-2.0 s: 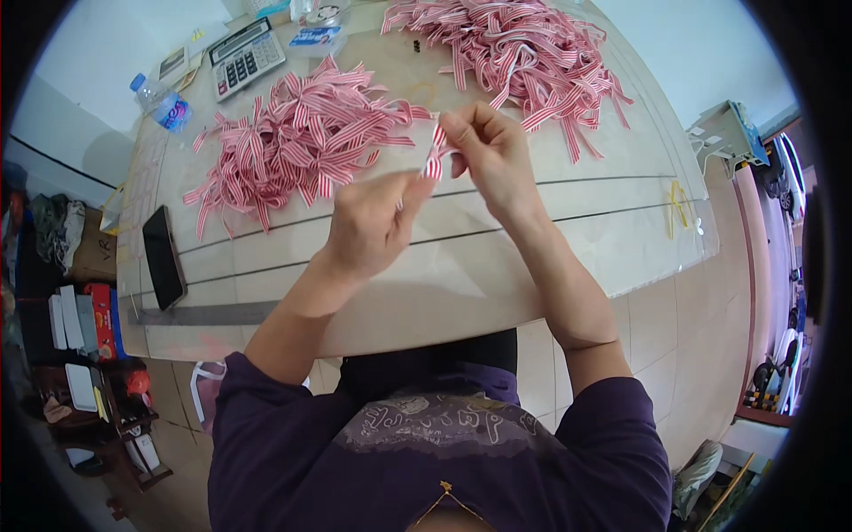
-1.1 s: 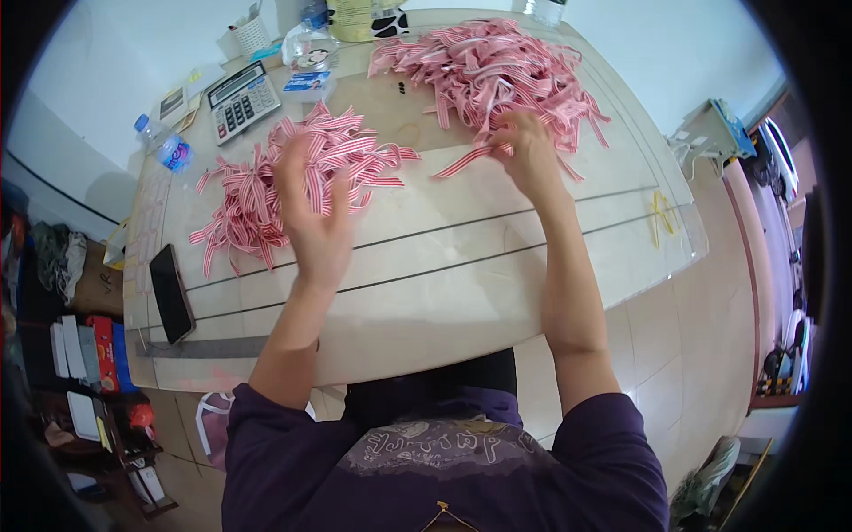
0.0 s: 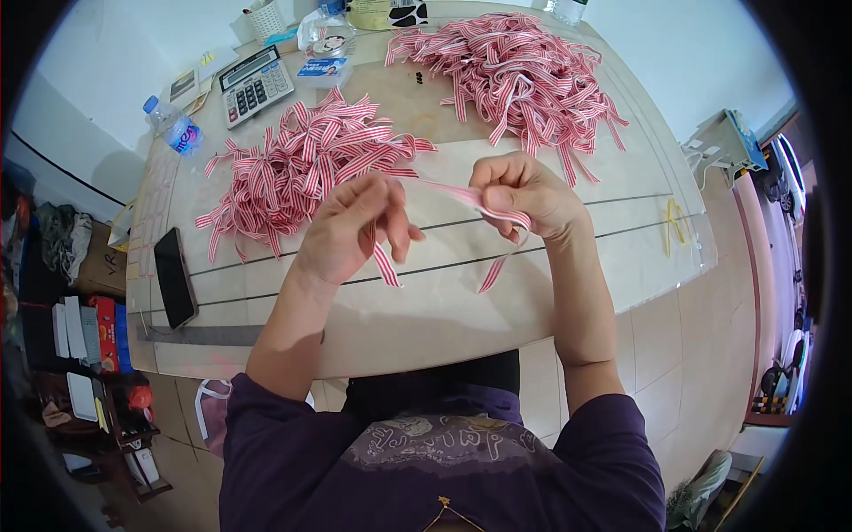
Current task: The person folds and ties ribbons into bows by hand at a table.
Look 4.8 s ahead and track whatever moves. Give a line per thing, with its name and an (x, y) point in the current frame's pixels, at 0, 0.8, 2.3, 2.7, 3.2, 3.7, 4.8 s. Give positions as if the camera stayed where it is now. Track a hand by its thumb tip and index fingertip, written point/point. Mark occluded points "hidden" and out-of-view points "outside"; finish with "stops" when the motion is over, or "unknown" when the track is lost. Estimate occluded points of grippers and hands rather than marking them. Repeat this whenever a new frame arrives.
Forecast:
red-and-white striped ribbon: (455, 193) (432, 191) (418, 193) (422, 190) (419, 189) (390, 194) (407, 181)
left hand: (370, 184)/(396, 197) (382, 180)/(406, 184) (412, 195)/(417, 171) (407, 202)/(408, 181) (417, 208)/(418, 190) (387, 204)/(385, 176) (376, 175)/(394, 164)
right hand: (487, 207)/(482, 211) (455, 156)/(434, 162) (431, 190)/(428, 191) (433, 185)/(427, 193) (433, 180)/(425, 184) (409, 194)/(404, 191) (431, 161)/(423, 167)

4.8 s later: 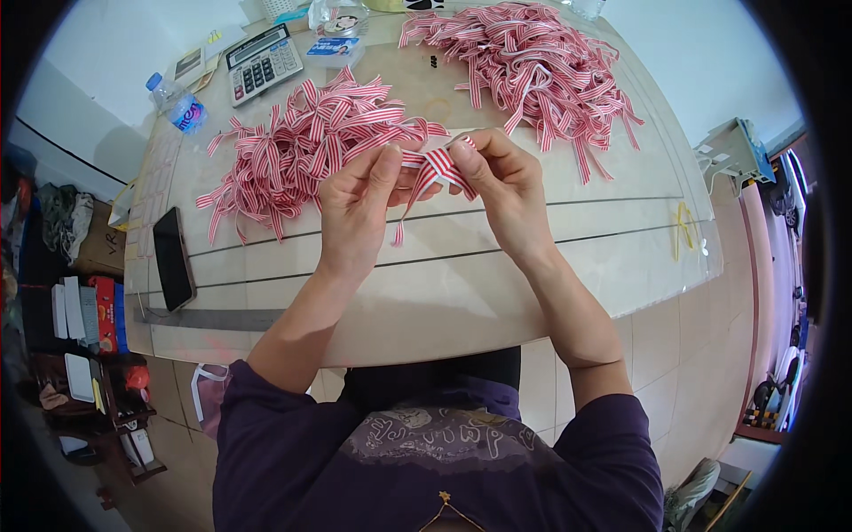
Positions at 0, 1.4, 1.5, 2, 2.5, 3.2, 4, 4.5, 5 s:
red-and-white striped ribbon: (434, 162) (457, 185) (461, 183) (503, 170) hidden hidden hidden hidden hidden
left hand: (401, 152)/(421, 142) (444, 185)/(451, 204) (456, 186)/(459, 203) (506, 220)/(504, 213) (425, 166)/(414, 129) (355, 149)/(390, 176) (453, 187)/(466, 168) (454, 188)/(458, 172) (448, 192)/(447, 165)
right hand: (467, 141)/(456, 147) (482, 157)/(487, 181) (487, 157)/(490, 179) (512, 157)/(508, 164) (508, 171)/(507, 174) (514, 213)/(505, 211) (475, 176)/(471, 179) (480, 170)/(472, 187) (476, 171)/(470, 178)

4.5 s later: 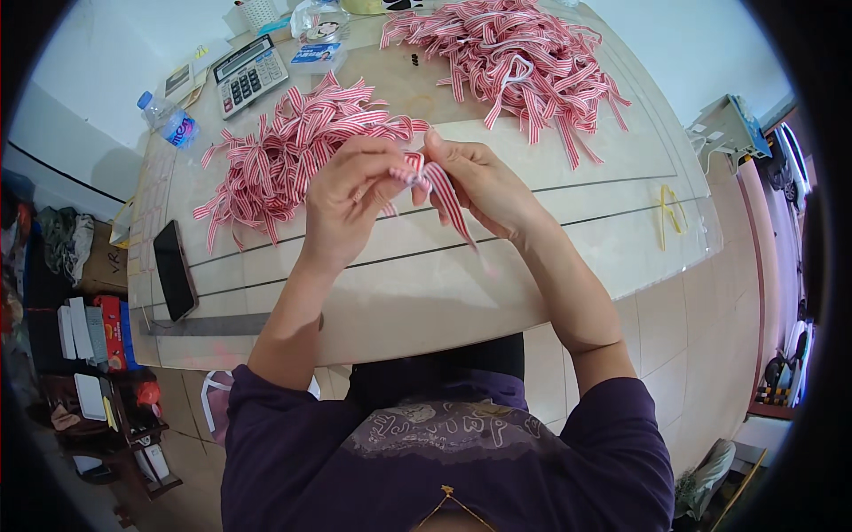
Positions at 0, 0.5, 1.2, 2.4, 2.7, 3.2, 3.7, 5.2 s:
red-and-white striped ribbon: (419, 170) (408, 159) (372, 175) (373, 182) (379, 184) (384, 169) (383, 174) (374, 162)
left hand: (399, 169)/(402, 154) (399, 175)/(396, 149) (365, 183)/(363, 156) (366, 188)/(362, 167) (370, 189)/(369, 169) (377, 179)/(376, 159) (371, 169)/(378, 157) (363, 165)/(376, 158)
right hand: (427, 150)/(422, 168) (421, 151)/(418, 159) (382, 185)/(383, 183) (387, 184)/(380, 174) (396, 184)/(386, 177) (408, 172)/(400, 167) (397, 160)/(396, 168) (399, 180)/(401, 172)

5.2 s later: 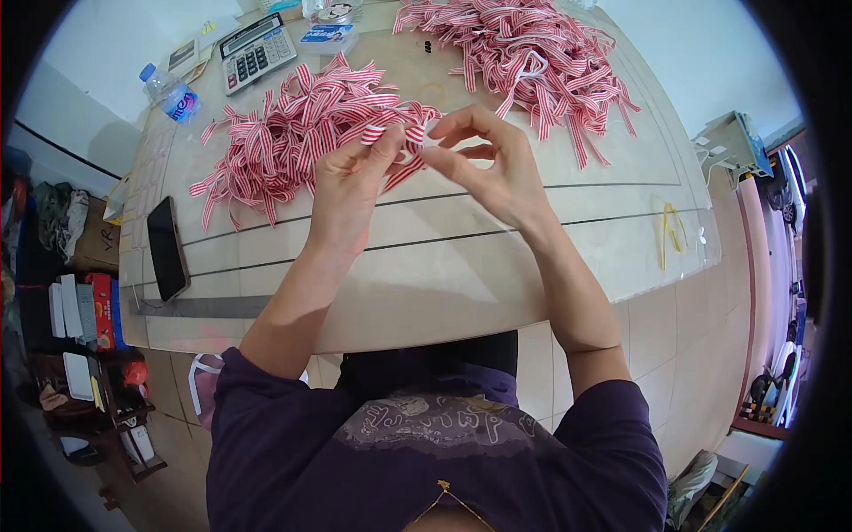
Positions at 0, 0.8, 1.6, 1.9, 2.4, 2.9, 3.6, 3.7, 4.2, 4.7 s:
red-and-white striped ribbon: (407, 138) (426, 150) (440, 144) (439, 145) (443, 131) (427, 163) (464, 162) (466, 161) (464, 171) hidden
left hand: (395, 140)/(409, 135) (405, 141)/(417, 132) (400, 139)/(415, 132) (410, 154)/(425, 150) (404, 150)/(412, 143) (424, 158)/(435, 167) (451, 198)/(452, 210) (456, 200)/(451, 216) (463, 166)/(465, 191) (379, 102)/(360, 84)
right hand: (433, 161)/(435, 152) (437, 143)/(430, 140) (455, 116)/(440, 127) (444, 125)/(439, 135) (477, 104)/(468, 125) (439, 131)/(440, 154) (474, 112)/(469, 139) (476, 112)/(472, 143) (475, 121)/(472, 148) (577, 110)/(585, 110)

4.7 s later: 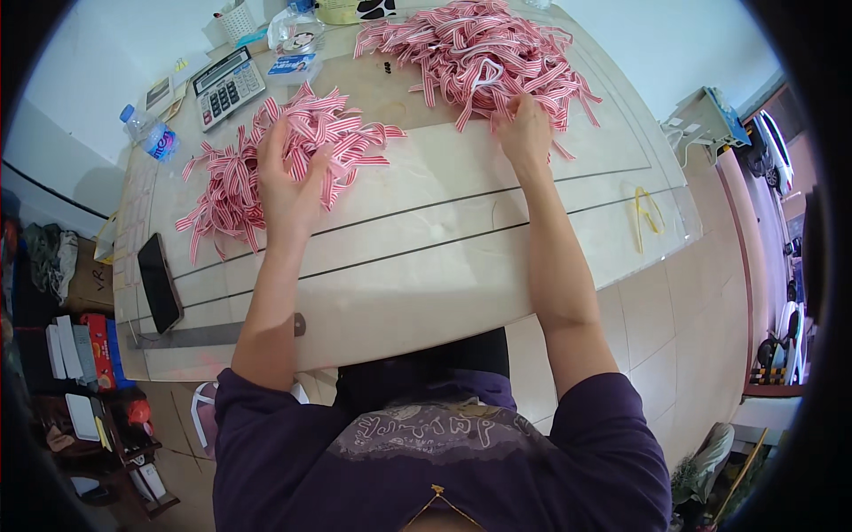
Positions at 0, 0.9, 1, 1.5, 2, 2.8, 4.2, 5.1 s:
red-and-white striped ribbon: hidden (328, 171) (321, 184) (379, 180) (352, 186) (333, 158) (345, 184) (364, 167)
loose bunch of striped ribbons: hidden (410, 135) (398, 145) (446, 139) (476, 126) stops
left hand: (310, 137)/(295, 125) (317, 168)/(336, 179) (322, 176)/(337, 190) (344, 175)/(357, 179) (310, 197)/(335, 199) (256, 158)/(279, 161) (279, 182)/(302, 163) (320, 168)/(334, 153)
right hand: (507, 111)/(514, 109) (338, 198)/(334, 200) (323, 226)/(314, 224) (408, 177)/(395, 164) (375, 198)/(353, 175) (384, 186)/(375, 197) (395, 166)/(393, 160) (388, 147)/(380, 141)

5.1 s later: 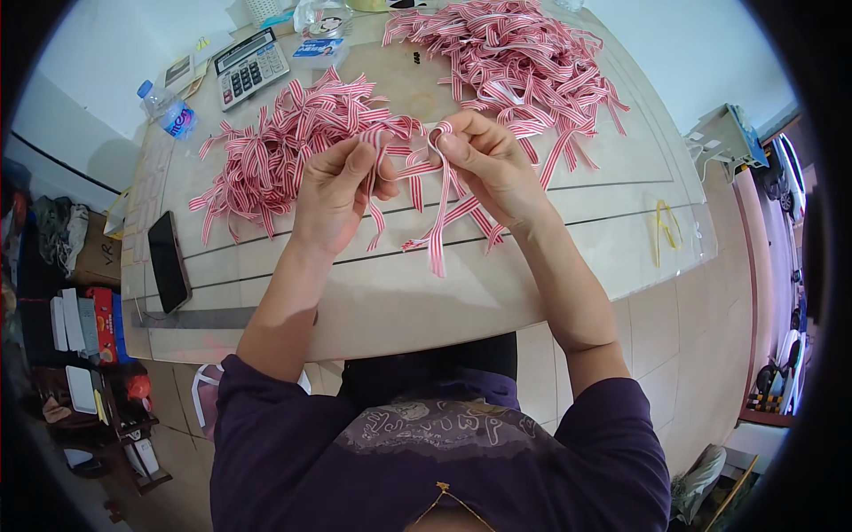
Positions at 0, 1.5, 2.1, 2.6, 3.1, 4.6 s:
red-and-white striped ribbon: (415, 160) (416, 144) (374, 146) (378, 131) (368, 150) (431, 143)
left hand: (364, 156)/(380, 141) (407, 164)/(408, 144) (364, 151)/(363, 134) (327, 132)/(342, 127) (366, 166)/(365, 138) (405, 170)/(400, 196)
right hand: (445, 141)/(435, 133) (436, 134)/(428, 134) (388, 151)/(382, 146) (409, 116)/(409, 117) (385, 141)/(385, 145) (452, 109)/(450, 117)

